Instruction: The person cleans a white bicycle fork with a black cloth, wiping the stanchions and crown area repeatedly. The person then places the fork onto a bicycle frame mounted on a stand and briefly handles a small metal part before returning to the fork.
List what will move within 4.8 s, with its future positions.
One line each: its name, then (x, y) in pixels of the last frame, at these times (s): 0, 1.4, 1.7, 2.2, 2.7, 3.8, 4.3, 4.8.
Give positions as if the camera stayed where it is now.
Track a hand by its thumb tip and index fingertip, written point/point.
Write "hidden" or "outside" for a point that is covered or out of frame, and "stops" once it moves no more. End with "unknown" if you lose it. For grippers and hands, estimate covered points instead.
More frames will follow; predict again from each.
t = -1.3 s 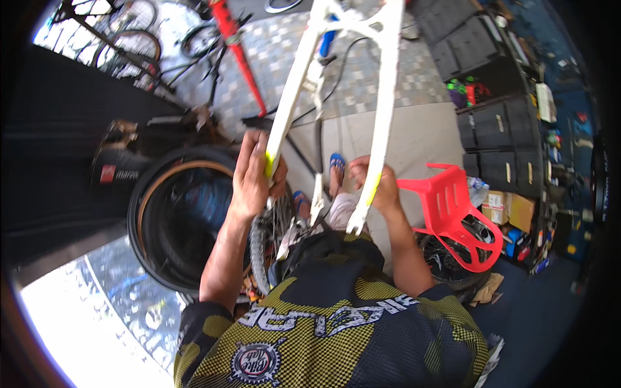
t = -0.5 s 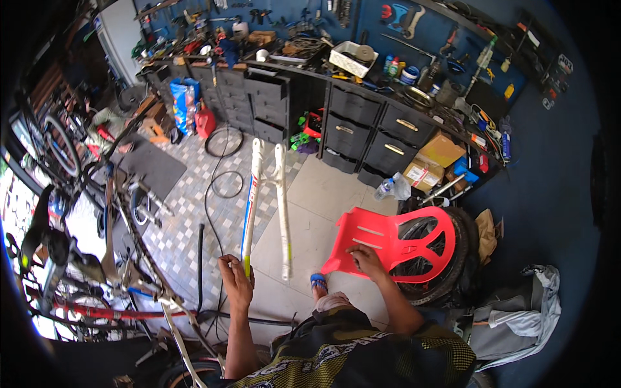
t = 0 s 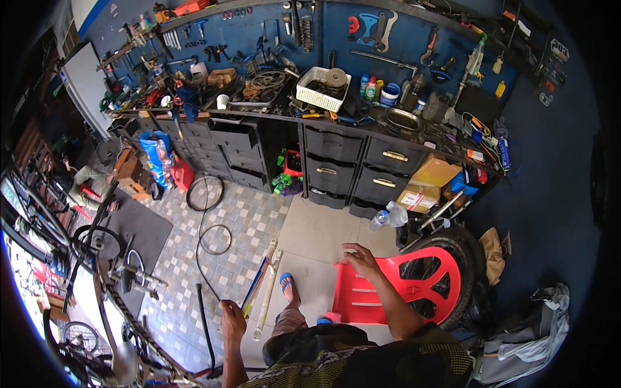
white bicycle fork: (265, 275) (292, 223) (292, 227) (278, 256) (295, 234) (283, 284) (302, 361) outside
left hand: (234, 304)/(231, 304) (275, 239)/(260, 236) (277, 245)/(267, 246) (265, 280)/(258, 281) (278, 254)/(272, 257) (292, 306)/(286, 310) (323, 368)/(328, 370) outside
right hand: (345, 255)/(343, 247) (393, 108)/(395, 104) (392, 106)/(393, 102) (387, 108)/(391, 100) (395, 111)/(395, 104) (288, 169)/(273, 168) (237, 345)/(230, 357) outside

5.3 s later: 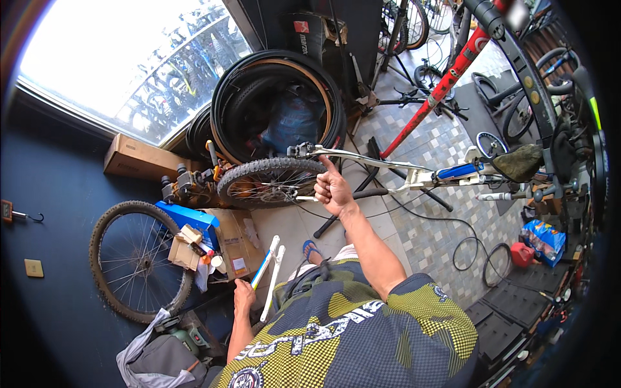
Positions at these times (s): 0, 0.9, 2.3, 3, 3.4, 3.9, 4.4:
white bicycle fork: (270, 265) (272, 262) (274, 261) (280, 273) (293, 274) (294, 270) (300, 275)
left hand: (247, 281)/(242, 283) (249, 277)/(245, 279) (253, 277)/(249, 280) (259, 294)/(255, 297) (272, 301)/(268, 304) (276, 301)/(272, 305) (282, 304)/(279, 308)
right hand: (320, 176)/(319, 156) (325, 167)/(321, 149) (321, 170)/(318, 153) (336, 206)/(322, 199) (333, 208)/(318, 204) stops

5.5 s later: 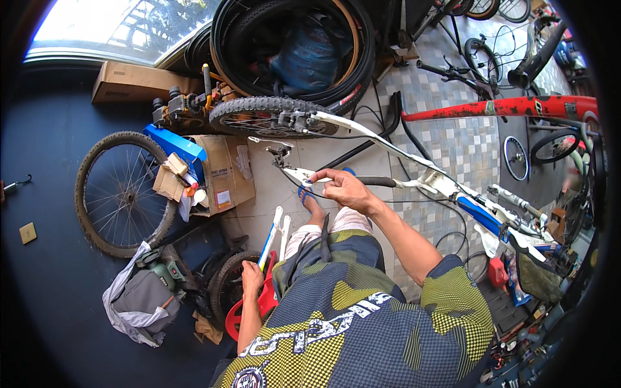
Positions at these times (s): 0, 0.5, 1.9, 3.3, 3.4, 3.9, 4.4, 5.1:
white bicycle fork: (277, 234) (274, 224) (375, 316) stops
left hand: (253, 262)/(250, 264) (248, 247)/(244, 249) (383, 311)/(388, 307) (376, 311)/(380, 306) (375, 307)/(379, 302) (380, 310)/(382, 305) (382, 312)/(386, 308) (369, 312)/(370, 304)
right hand: (325, 193)/(312, 183) (331, 190)/(320, 180) outside outside outside outside outside outside

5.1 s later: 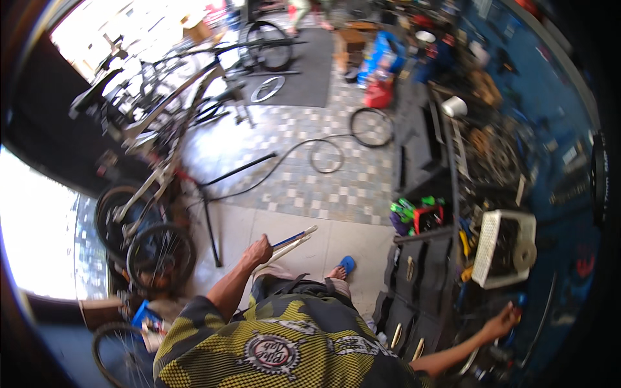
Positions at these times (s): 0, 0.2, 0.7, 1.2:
white bicycle fork: (292, 242) (271, 242) (200, 269) (193, 283)
black cloth: (467, 290) (462, 287) (175, 200) (151, 160)
left hand: (269, 245)/(263, 243) (251, 246)/(246, 245) (192, 281)/(191, 284) (183, 294)/(181, 298)
right hand: (514, 304)/(513, 307) (485, 268)/(480, 277) (203, 180)/(203, 172) (168, 144)/(167, 138)

